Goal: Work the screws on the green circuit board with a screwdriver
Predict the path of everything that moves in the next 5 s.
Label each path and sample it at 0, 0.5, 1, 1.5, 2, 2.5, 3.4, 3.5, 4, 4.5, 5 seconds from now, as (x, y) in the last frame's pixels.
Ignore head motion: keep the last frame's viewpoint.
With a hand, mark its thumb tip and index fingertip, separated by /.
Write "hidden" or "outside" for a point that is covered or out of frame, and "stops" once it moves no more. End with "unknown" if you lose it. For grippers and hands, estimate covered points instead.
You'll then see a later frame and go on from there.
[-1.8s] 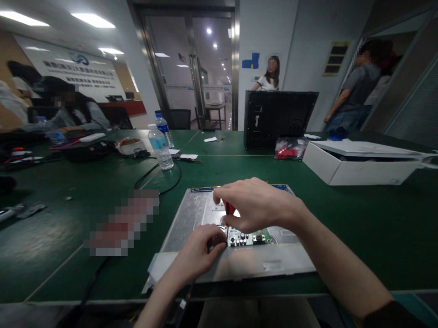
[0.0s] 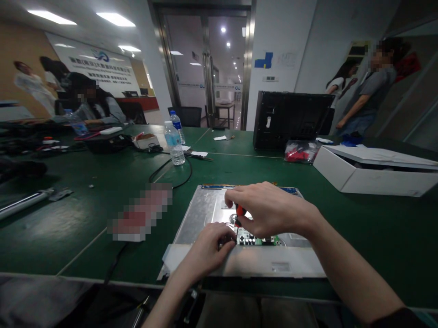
right hand: (242, 219)/(229, 209) (240, 216)/(232, 205) (237, 217)/(236, 206) (238, 217)/(234, 207) (232, 213)/(237, 205) (238, 214)/(232, 205) (229, 227)/(232, 207) (227, 224)/(233, 204) (237, 217)/(227, 202) (238, 213)/(236, 209) (229, 208)/(240, 208)

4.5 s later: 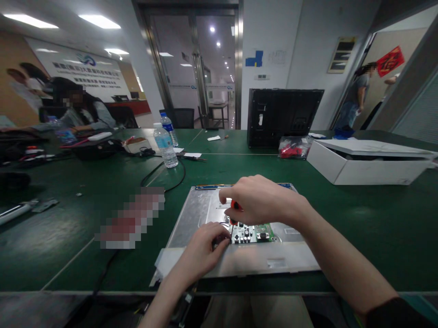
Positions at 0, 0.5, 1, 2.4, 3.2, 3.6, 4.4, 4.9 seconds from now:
right hand: (230, 212)/(228, 208) (220, 207)/(232, 207) (219, 217)/(229, 207) (217, 211)/(230, 206) (217, 208)/(231, 208) (223, 212)/(226, 201) (220, 215)/(224, 199) (227, 214)/(225, 202)

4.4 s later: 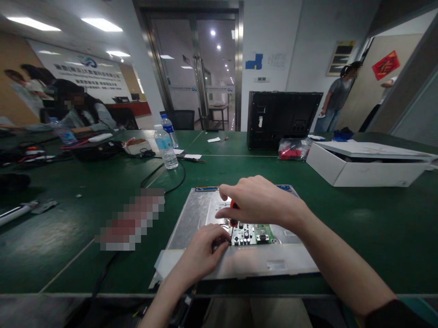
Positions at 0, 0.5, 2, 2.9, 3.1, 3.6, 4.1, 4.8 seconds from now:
right hand: (220, 217)/(224, 201) (227, 215)/(225, 204) (224, 217)/(229, 212) (230, 218)/(226, 211) (234, 217)/(227, 213) (231, 220)/(227, 211) (229, 215)/(225, 203) (231, 219)/(225, 208)

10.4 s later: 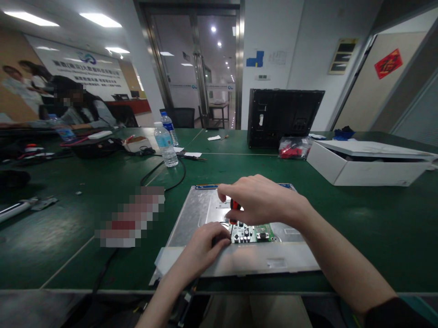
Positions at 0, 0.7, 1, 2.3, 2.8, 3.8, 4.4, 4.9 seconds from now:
orange and black screwdriver: (234, 210) (234, 210) (234, 210) (233, 209) (235, 206) (255, 186) (269, 193) (261, 192)
left hand: (227, 241)/(230, 244) (227, 241)/(230, 245) (227, 241)/(230, 245) (227, 242)/(230, 244) (227, 242)/(229, 243) (224, 229)/(225, 230) (220, 224)/(215, 212) (210, 217)/(210, 211)
right hand: (231, 215)/(225, 204) (233, 213)/(224, 204) (229, 214)/(224, 203) (228, 214)/(223, 202) (229, 212)/(224, 199) (255, 179)/(256, 185) (277, 187)/(274, 197) (268, 185)/(265, 194)

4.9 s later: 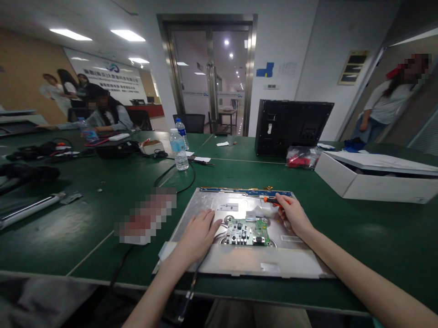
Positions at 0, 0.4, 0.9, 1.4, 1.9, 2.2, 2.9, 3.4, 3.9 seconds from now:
orange and black screwdriver: (269, 200) (270, 199) (271, 198) (280, 192) (280, 193) (280, 194) (280, 193) (281, 192) (288, 179)
left hand: (219, 221)/(218, 216) (226, 210)/(228, 209) (230, 209)/(234, 210) (258, 211)/(262, 214) (261, 216)/(264, 218) (260, 221)/(264, 224) stops
right hand: (276, 193)/(273, 202) (277, 192)/(273, 202) (278, 192)/(275, 202) (288, 188)/(282, 195) (288, 188)/(283, 195) (287, 189)/(283, 196) (288, 189)/(283, 196) (290, 189)/(285, 195) (290, 178)/(297, 175)

